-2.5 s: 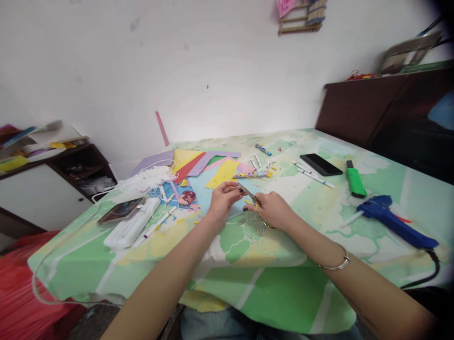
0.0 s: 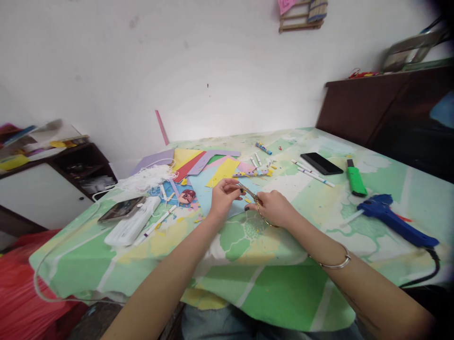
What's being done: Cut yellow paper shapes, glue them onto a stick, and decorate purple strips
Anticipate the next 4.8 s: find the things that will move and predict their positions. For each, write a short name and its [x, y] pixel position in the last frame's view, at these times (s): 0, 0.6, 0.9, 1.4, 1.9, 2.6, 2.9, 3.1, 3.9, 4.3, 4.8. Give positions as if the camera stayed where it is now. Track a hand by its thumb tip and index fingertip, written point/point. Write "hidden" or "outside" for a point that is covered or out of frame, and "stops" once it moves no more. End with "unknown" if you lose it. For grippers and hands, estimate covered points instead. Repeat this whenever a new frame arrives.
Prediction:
gold-handled scissors: [258, 200] [258, 200] [257, 200] [257, 200] [257, 201] [257, 200] [257, 200] [258, 199] [275, 187] stops
small yellow paper cutout: [240, 187] [240, 187] [240, 187] [240, 187] [239, 186] [240, 187] [240, 187] [240, 187] [243, 189] [249, 196] [250, 198]
left hand: [243, 191]/[239, 184] [242, 190]/[238, 183] [243, 190]/[237, 182] [242, 190]/[237, 182] [242, 189]/[236, 181] [241, 189]/[235, 180] [240, 189]/[235, 180] [240, 189]/[235, 181] [242, 190]/[236, 183] [248, 196]/[244, 188] [250, 197]/[245, 189]
right hand: [245, 204]/[259, 206] [246, 204]/[259, 207] [246, 205]/[259, 206] [246, 205]/[259, 206] [246, 206]/[260, 207] [246, 205]/[260, 207] [246, 205]/[261, 207] [247, 203]/[262, 207] [278, 192]/[277, 189] [254, 200]/[251, 199] [255, 199]/[252, 200]

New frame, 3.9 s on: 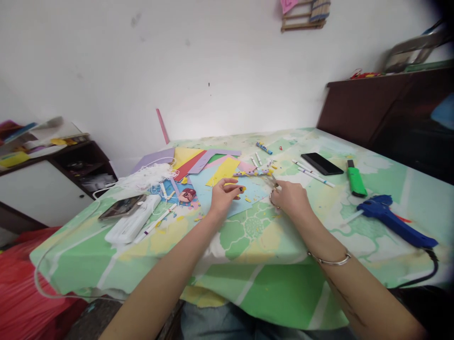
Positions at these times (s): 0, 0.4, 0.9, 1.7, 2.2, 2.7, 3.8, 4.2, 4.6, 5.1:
small yellow paper cutout: [243, 188] [249, 195] [250, 197] [252, 197] [250, 195] [251, 197] [233, 199] [232, 197] [242, 201] [242, 201]
small yellow paper cutout: hidden hidden hidden hidden hidden hidden [238, 199] [243, 185] [249, 196] [246, 191]
left hand: [243, 189]/[237, 182] [249, 195]/[244, 187] [250, 196]/[245, 188] [254, 200]/[249, 192] [250, 193]/[246, 189] [248, 197]/[247, 191] [227, 193]/[232, 190] [229, 192]/[233, 187] [241, 194]/[245, 192] [238, 202]/[242, 199]
right hand: [278, 191]/[277, 188] [255, 199]/[252, 199] [255, 198]/[252, 200] [253, 198]/[254, 200] [254, 197]/[253, 198] [255, 194]/[252, 196] [243, 196]/[239, 197] [249, 186]/[248, 186] [257, 193]/[252, 195] [251, 188]/[246, 188]

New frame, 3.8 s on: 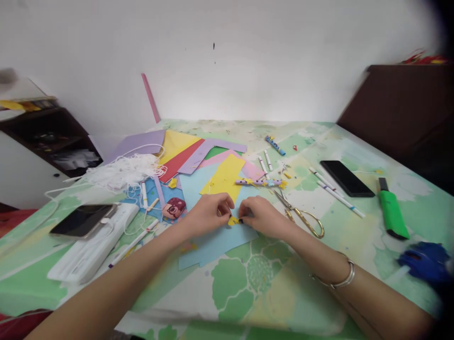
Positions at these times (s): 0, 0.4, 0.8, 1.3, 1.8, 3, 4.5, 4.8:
small yellow paper cutout: [233, 221] [233, 221] [245, 228] [245, 228] [245, 228] [245, 228] [244, 213] [244, 213]
small yellow paper cutout: [240, 221] [248, 204] [256, 225] [252, 216] [252, 216] hidden hidden hidden
left hand: [226, 216]/[233, 211] [228, 215]/[235, 208] [244, 219]/[251, 218] [240, 229]/[245, 224] [242, 232]/[244, 231] [244, 211]/[243, 207] [247, 216]/[246, 209] [248, 215]/[246, 208]
right hand: [246, 218]/[240, 218] [256, 207]/[254, 208] [267, 223]/[260, 225] [260, 213]/[253, 212] [256, 213]/[253, 211] [248, 214]/[247, 212] [252, 213]/[247, 213] [253, 213]/[248, 212]

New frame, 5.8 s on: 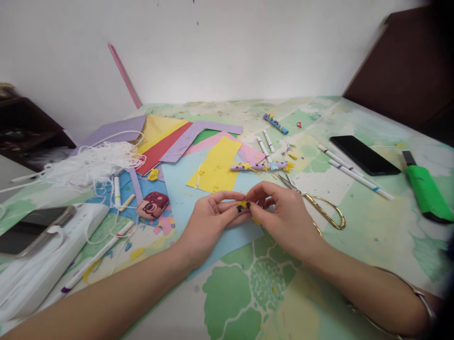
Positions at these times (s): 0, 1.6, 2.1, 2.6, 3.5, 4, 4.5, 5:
blue hot glue gun: outside outside outside outside outside [393, 301] [383, 296] [386, 304]
small yellow paper cutout: [243, 204] [272, 262] [272, 262] [272, 262] [274, 265] [276, 268] [274, 266] [271, 268]

